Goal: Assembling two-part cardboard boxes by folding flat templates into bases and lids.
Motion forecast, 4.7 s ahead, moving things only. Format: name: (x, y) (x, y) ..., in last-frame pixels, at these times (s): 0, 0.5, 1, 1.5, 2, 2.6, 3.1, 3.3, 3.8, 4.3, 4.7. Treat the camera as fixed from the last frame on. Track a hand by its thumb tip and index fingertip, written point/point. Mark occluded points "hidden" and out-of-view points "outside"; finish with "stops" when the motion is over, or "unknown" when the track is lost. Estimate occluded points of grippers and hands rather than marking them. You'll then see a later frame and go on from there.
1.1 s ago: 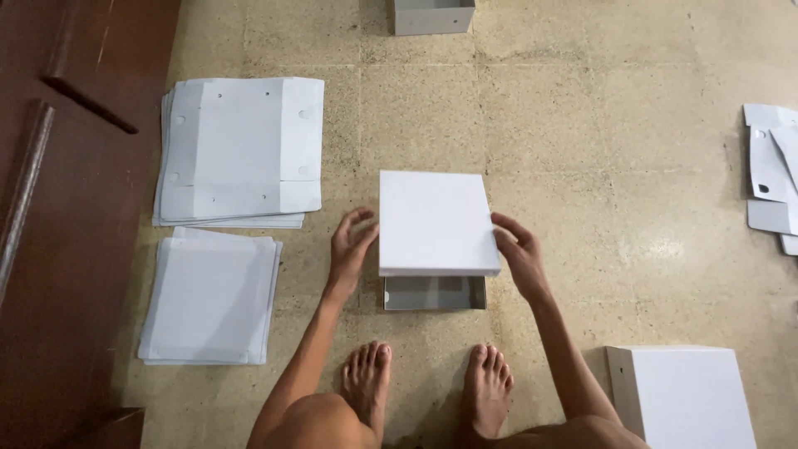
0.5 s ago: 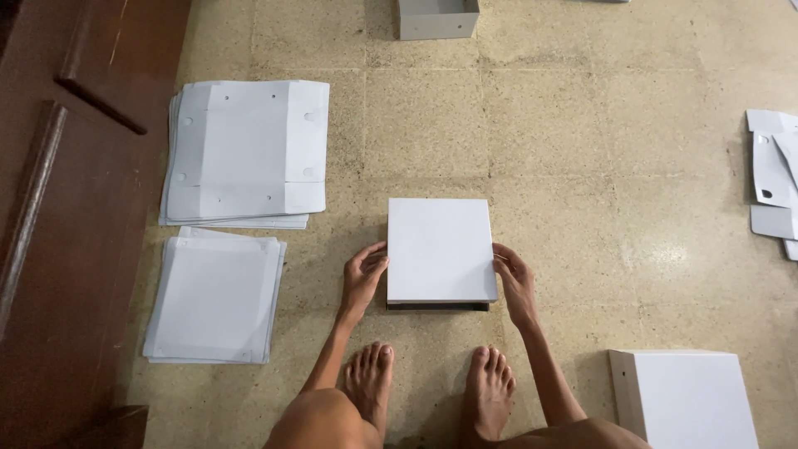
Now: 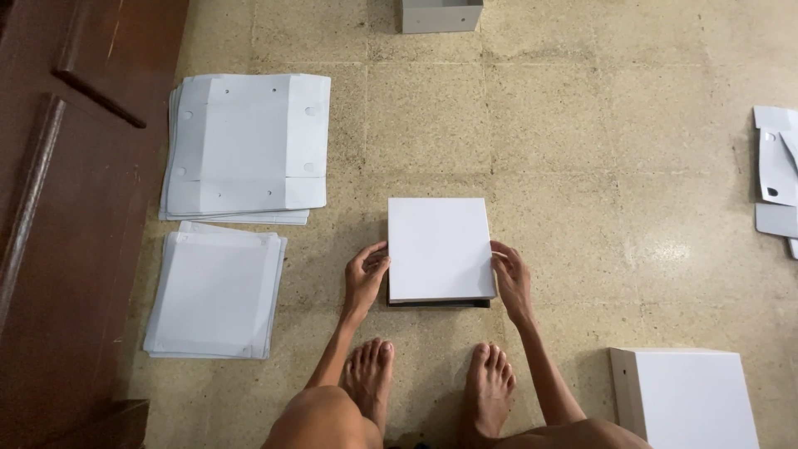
white cardboard box lid: (439, 249) (439, 251) (438, 251) (437, 260) (436, 259) (436, 260) (434, 258) (435, 260) (427, 281) stops
left hand: (390, 259)/(386, 245) (389, 263)/(384, 249) (393, 261)/(384, 247) (393, 269)/(385, 255) (394, 300)/(383, 287) (394, 306)/(386, 299) (397, 325)/(386, 303) (394, 312)/(391, 269) (410, 303)/(410, 274) (418, 286)/(403, 242) (420, 287)/(402, 241)
right hand: (493, 258)/(489, 246) (493, 259)/(489, 243) (488, 265)/(490, 253) (487, 275)/(490, 263) (488, 298)/(491, 284) (486, 304)/(486, 298) (481, 305)/(483, 293) (483, 301)/(483, 288) (459, 266)/(485, 236) (453, 265)/(464, 236) (417, 299)/(430, 263)

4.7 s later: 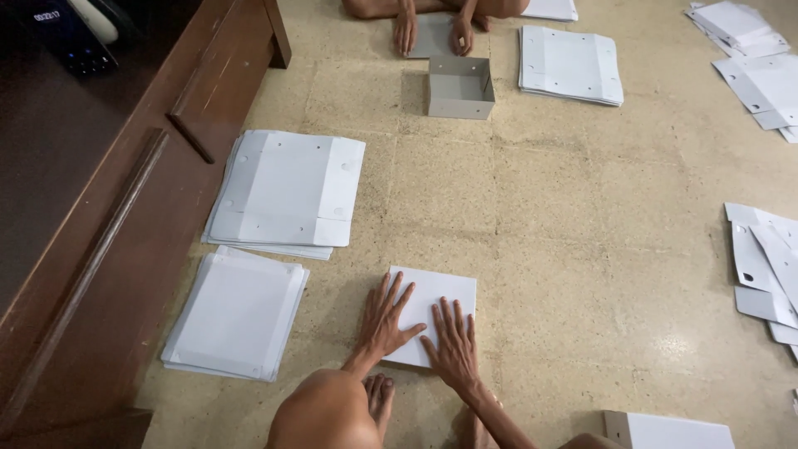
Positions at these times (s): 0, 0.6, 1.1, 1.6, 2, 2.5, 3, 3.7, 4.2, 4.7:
white cardboard box lid: (430, 318) (426, 318) (431, 319) (426, 326) (426, 325) (429, 325) (431, 325) (418, 310) (421, 297) (431, 307)
left hand: (425, 327)/(413, 284) (424, 322)/(406, 286) (409, 314)/(395, 297) (409, 324)/(393, 289) (405, 321)/(391, 287) (397, 313)/(391, 288) (396, 313)/(390, 289) (382, 311)/(365, 299) (394, 326)/(386, 326) (414, 353)/(416, 329)
right hand: (422, 338)/(436, 304) (429, 337)/(433, 302) (449, 313)/(460, 282) (449, 321)/(467, 291) (452, 320)/(474, 289) (454, 321)/(481, 291) (457, 320)/(478, 296) (445, 324)/(491, 302) (450, 314)/(496, 294) (467, 309)/(483, 290)

